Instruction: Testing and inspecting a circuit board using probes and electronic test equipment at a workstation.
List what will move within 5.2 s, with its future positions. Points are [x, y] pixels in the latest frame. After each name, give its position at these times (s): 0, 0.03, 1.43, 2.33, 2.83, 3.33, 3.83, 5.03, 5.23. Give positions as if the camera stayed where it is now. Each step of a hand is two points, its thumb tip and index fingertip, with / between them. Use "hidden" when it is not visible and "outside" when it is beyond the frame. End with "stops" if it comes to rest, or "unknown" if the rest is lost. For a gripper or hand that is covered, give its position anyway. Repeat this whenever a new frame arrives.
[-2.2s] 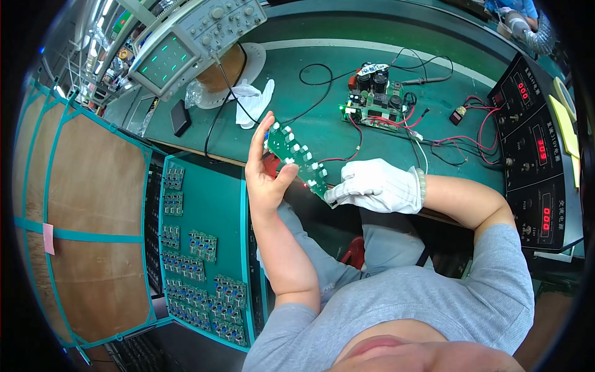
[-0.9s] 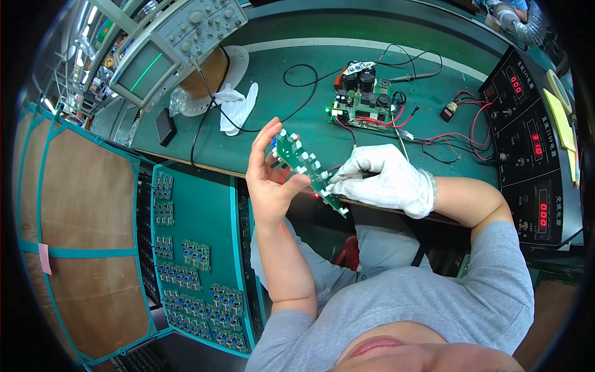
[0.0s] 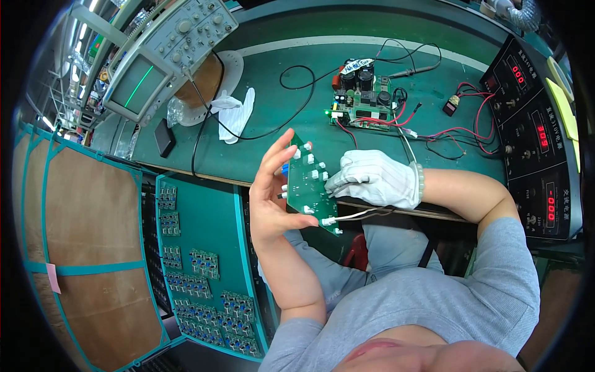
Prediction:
green circuit board with red LED display: [309, 186] [308, 186] [321, 154] [333, 145] [333, 144] [334, 145] [337, 141] [347, 126] [347, 127]
left hand: [322, 230]/[290, 144] [322, 232]/[292, 145] [331, 185]/[289, 126] [329, 180]/[300, 125] [328, 178]/[302, 124] [323, 177]/[303, 125] [327, 176]/[309, 123] [335, 155]/[319, 112] [334, 158]/[319, 112]
right hand: [341, 198]/[329, 188] [342, 197]/[328, 187] [359, 170]/[357, 147] [374, 165]/[343, 157] [373, 166]/[344, 154] [368, 158]/[348, 152] [372, 155]/[356, 152] [372, 126]/[368, 121] [371, 129]/[368, 122]

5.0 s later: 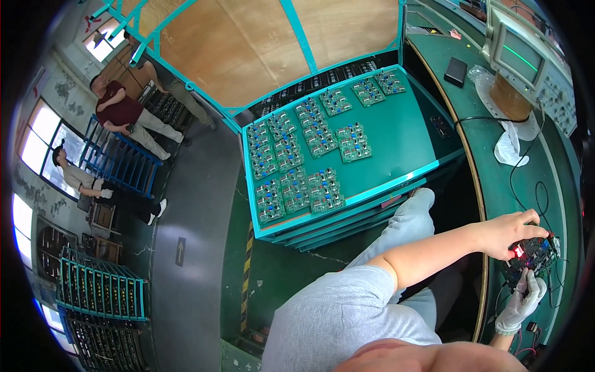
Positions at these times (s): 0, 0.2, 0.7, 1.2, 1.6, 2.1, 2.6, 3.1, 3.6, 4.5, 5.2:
metal tweezers: hidden hidden [524, 288] [510, 291] [504, 295] [509, 295] [508, 296] [515, 281] [520, 264] [523, 263] hidden
left hand: [510, 255]/[542, 237] [509, 255]/[542, 236] [510, 256]/[544, 237] [505, 251]/[542, 234] [504, 249]/[542, 231] [503, 255]/[540, 232] [503, 256]/[540, 233] [503, 253]/[540, 231] [503, 252]/[540, 227] [502, 251]/[538, 226] [504, 242]/[538, 220]
right hand: [526, 275]/[533, 272] [524, 275]/[532, 272] [523, 276]/[529, 273] [514, 275]/[522, 273] [512, 281]/[522, 267] [515, 278]/[525, 269] [512, 278]/[522, 270] [510, 275]/[529, 273] [517, 274]/[525, 268] [517, 278]/[526, 266] [503, 285]/[514, 265]

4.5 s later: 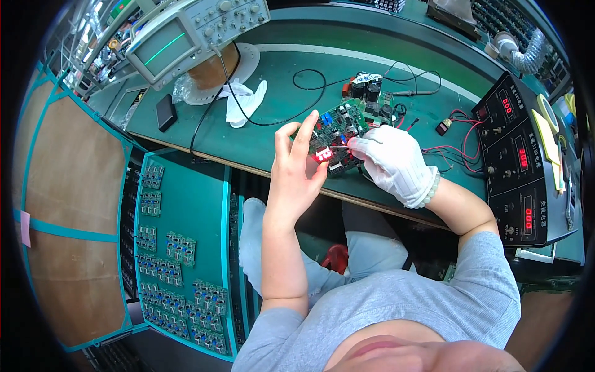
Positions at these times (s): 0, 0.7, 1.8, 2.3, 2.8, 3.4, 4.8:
left hand: [322, 166]/[314, 114] [314, 161]/[307, 112] [310, 161]/[312, 112] [311, 163]/[313, 114] [309, 160]/[310, 112] [308, 160]/[308, 110] [334, 181]/[304, 117]
right hand: [362, 156]/[352, 144] [363, 174]/[345, 156] [361, 174]/[350, 155] [365, 174]/[349, 153] [361, 172]/[351, 155] [361, 175]/[348, 154] [365, 142]/[363, 126]

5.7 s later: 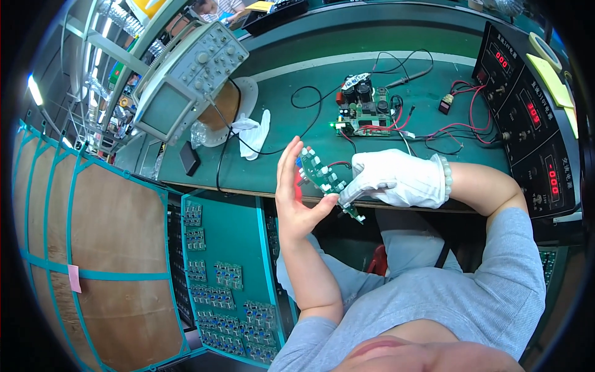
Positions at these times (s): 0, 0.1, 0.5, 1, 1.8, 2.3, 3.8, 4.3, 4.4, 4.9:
green circuit board with red LED display: [327, 181] [329, 181] [339, 184] [339, 184] [340, 184] [341, 184] [319, 192] [326, 190] [327, 190] [334, 188]
metal tweezers: hidden hidden [369, 175] [372, 175] [377, 180] [378, 175] hidden [358, 146] [355, 148] [355, 155]
white test cable with plug: [407, 146] [405, 144] hidden hidden hidden hidden [340, 196] [352, 199] [354, 201] [365, 203]
left hand: [338, 194]/[298, 142] [341, 196]/[300, 141] [357, 203]/[313, 141] [359, 205]/[313, 141] unknown
right hand: [364, 196]/[346, 196] [366, 192]/[346, 191] [361, 185]/[349, 163] [362, 187]/[352, 167] [364, 188]/[354, 171] [365, 188]/[356, 173] [333, 178]/[324, 168] [340, 159]/[328, 141] [338, 160]/[327, 139] [343, 166]/[329, 142]

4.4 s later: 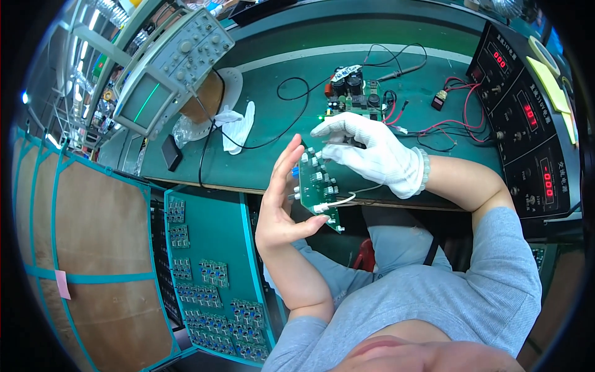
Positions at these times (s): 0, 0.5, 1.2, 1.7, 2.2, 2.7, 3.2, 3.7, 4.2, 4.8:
green circuit board with red LED display: [316, 188] [323, 186] [335, 177] [325, 154] [324, 151] [325, 152] stops
metal tweezers: [346, 143] [346, 151] [352, 129] [354, 162] [365, 151] [367, 155] stops
white test cable with plug: [345, 200] [356, 202] [372, 185] [366, 180] [361, 178] stops
left hand: [325, 222]/[301, 145] [338, 228]/[303, 144] [357, 201]/[310, 134] [333, 175]/[294, 134] [330, 173]/[264, 133] [326, 170]/[283, 146] [324, 172]/[288, 154] [323, 173]/[286, 152] [322, 172]/[272, 146] [322, 170]/[277, 145]
right hand: [327, 155]/[315, 134] [333, 162]/[318, 136] [335, 140]/[330, 118] [339, 152]/[314, 139] [356, 140]/[326, 135] [353, 141]/[331, 137] [349, 144]/[331, 139] [346, 147]/[332, 141] [341, 147]/[333, 142] [340, 146]/[334, 134]

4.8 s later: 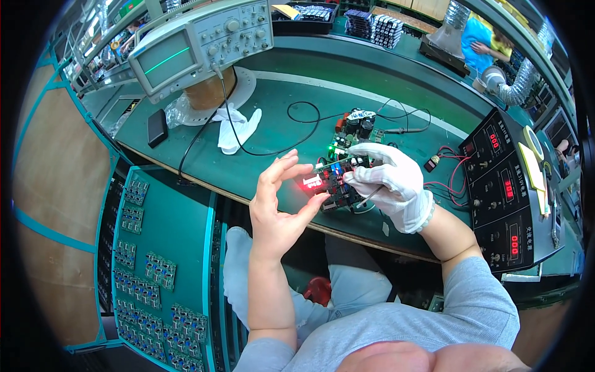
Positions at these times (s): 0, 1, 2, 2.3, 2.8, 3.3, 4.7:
green circuit board with red LED display: [338, 183] [336, 179] [335, 177] [334, 177] [334, 178] [335, 174] [329, 175]
metal tweezers: [371, 195] [366, 193] [363, 188] [361, 190] [357, 191] hidden [338, 179]
left hand: [324, 196]/[295, 158] [322, 193]/[299, 160] [322, 194]/[294, 166] [324, 195]/[285, 159] [319, 192]/[289, 158] [315, 192]/[306, 186] [310, 184]/[293, 205]
right hand: [348, 178]/[350, 165] [358, 177]/[348, 166] [360, 174]/[351, 159] [359, 183]/[347, 159] [359, 178]/[350, 164] [354, 185]/[367, 155] [352, 185]/[352, 172]

